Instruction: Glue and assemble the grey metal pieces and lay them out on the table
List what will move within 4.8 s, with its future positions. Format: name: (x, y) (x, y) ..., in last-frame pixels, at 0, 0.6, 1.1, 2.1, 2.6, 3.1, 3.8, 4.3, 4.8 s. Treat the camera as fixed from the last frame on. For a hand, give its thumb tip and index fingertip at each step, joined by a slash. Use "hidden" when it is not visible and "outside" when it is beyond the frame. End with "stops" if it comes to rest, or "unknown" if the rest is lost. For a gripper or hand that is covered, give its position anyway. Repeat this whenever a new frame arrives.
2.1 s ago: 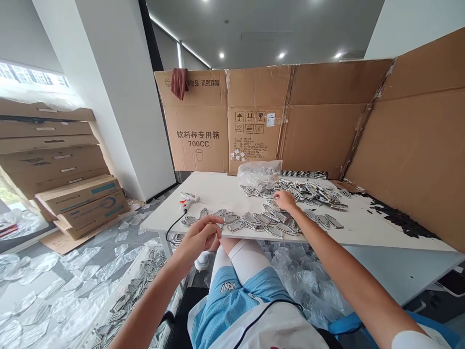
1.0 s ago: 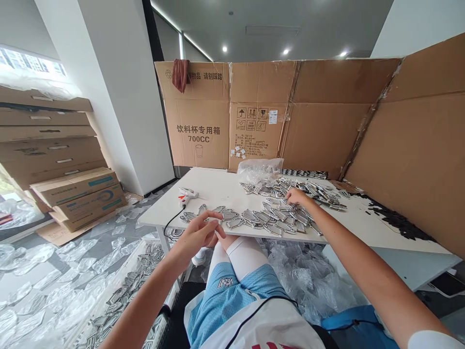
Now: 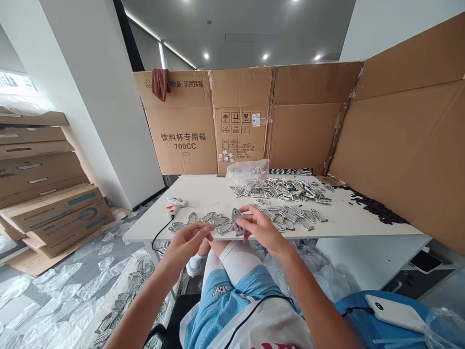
grey metal piece: (237, 220) (220, 234) (221, 235) (222, 236) (220, 235) (214, 233) (217, 229) (311, 212) hidden
left hand: (214, 225)/(216, 232) (216, 229)/(214, 238) (214, 234)/(217, 237) (219, 238)/(221, 238) (215, 236)/(220, 237) (219, 233)/(199, 246) (213, 223)/(206, 239) (207, 221)/(193, 243) (191, 217)/(190, 230)
right hand: (235, 218)/(238, 215) (221, 240)/(221, 226) (221, 241)/(219, 227) (221, 237)/(220, 224) (221, 237)/(218, 225) (218, 240)/(218, 227) (220, 233)/(219, 232) (312, 212)/(314, 214) (291, 199)/(286, 194)

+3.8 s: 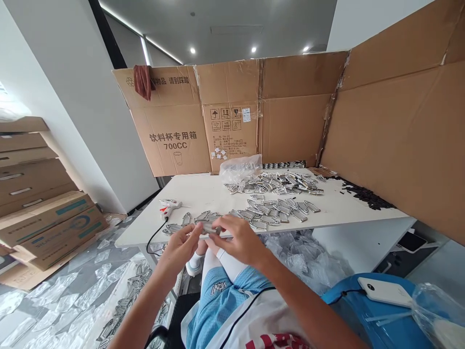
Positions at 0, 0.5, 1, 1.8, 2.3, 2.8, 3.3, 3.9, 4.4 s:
grey metal piece: (209, 229) (303, 204) hidden hidden hidden hidden hidden hidden hidden
grey metal piece: hidden hidden hidden (252, 196) (210, 232) (210, 233) (212, 241) (210, 237) (204, 235)
left hand: (204, 223)/(199, 240) (198, 222)/(184, 245) (180, 219)/(181, 232) (193, 223)/(190, 238) (199, 228)/(196, 233) (200, 234)/(197, 239) (206, 239)/(206, 242) (205, 234)/(204, 236) (205, 226)/(192, 244)
right hand: (212, 233)/(211, 232) (304, 204)/(306, 206) (284, 192)/(279, 188) (254, 194)/(253, 193) (214, 229)/(212, 227) (214, 229)/(211, 228) (212, 231)/(210, 226) (212, 233)/(209, 229) (209, 234)/(213, 232)

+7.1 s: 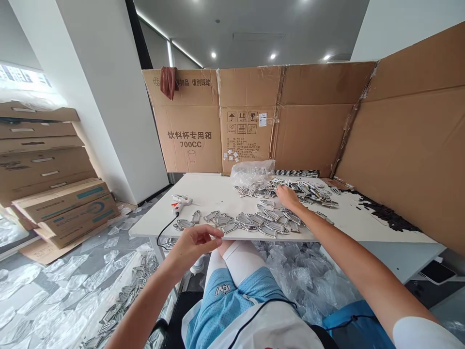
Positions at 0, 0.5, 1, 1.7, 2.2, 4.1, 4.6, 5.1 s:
white hot glue gun: (181, 202) (181, 202) (181, 202) (181, 202) (181, 202) (181, 201) (159, 196) (162, 194)
grey metal piece: hidden (276, 190) (235, 233) (236, 231) (236, 232) (177, 199) (150, 199) (148, 209)
left hand: (224, 240)/(223, 238) (226, 240)/(223, 240) (224, 253)/(238, 250) (226, 250)/(241, 247) (228, 248)/(244, 239) (186, 202)/(182, 198) (159, 200)/(158, 204) (157, 212)/(159, 218)
right hand: (274, 194)/(278, 191) (270, 188)/(269, 193) (236, 216)/(238, 227) (236, 220)/(237, 230) (236, 218)/(237, 229) (247, 209)/(247, 216) (254, 208)/(251, 216) (235, 226)/(229, 227)

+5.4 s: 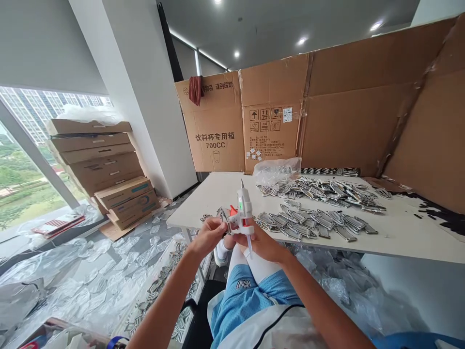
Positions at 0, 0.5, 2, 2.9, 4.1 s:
white hot glue gun: (244, 211) hidden (236, 229) stops
grey metal piece: (224, 218) (232, 217) (209, 211) stops
left hand: (226, 225)/(228, 231) (232, 221)/(237, 229) (213, 216)/(212, 220) stops

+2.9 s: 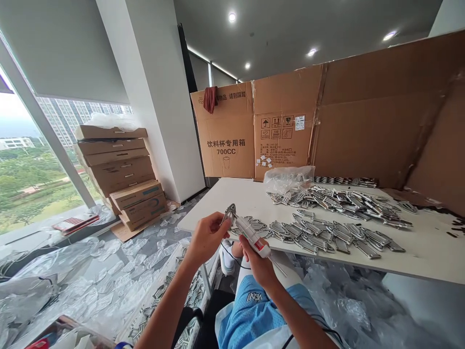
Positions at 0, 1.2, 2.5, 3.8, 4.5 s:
left hand: (233, 220)/(231, 227) (230, 220)/(230, 224) (227, 214)/(222, 211) (230, 219)/(226, 212) (231, 220)/(227, 214)
right hand: (241, 235)/(248, 255) (242, 233)/(236, 238) (243, 235)/(238, 239) (241, 237)/(245, 255) (242, 237)/(245, 257)

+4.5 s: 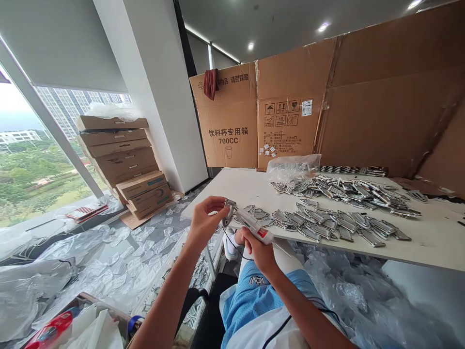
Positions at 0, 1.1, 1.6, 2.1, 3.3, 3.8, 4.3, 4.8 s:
grey metal piece: (229, 211) (207, 207) (206, 209) hidden hidden hidden hidden hidden
grey metal piece: hidden (223, 214) (223, 214) (221, 214) (231, 205) stops
left hand: (232, 208)/(228, 202) (210, 205)/(206, 202) (211, 209)/(210, 203) (222, 213)/(224, 209) (234, 208)/(229, 205) stops
right hand: (243, 225)/(247, 243) (242, 225)/(239, 231) (243, 223)/(245, 237) (243, 224)/(246, 239) (243, 223)/(246, 243) (244, 223)/(248, 240) (245, 222)/(243, 237) (244, 221)/(242, 234)

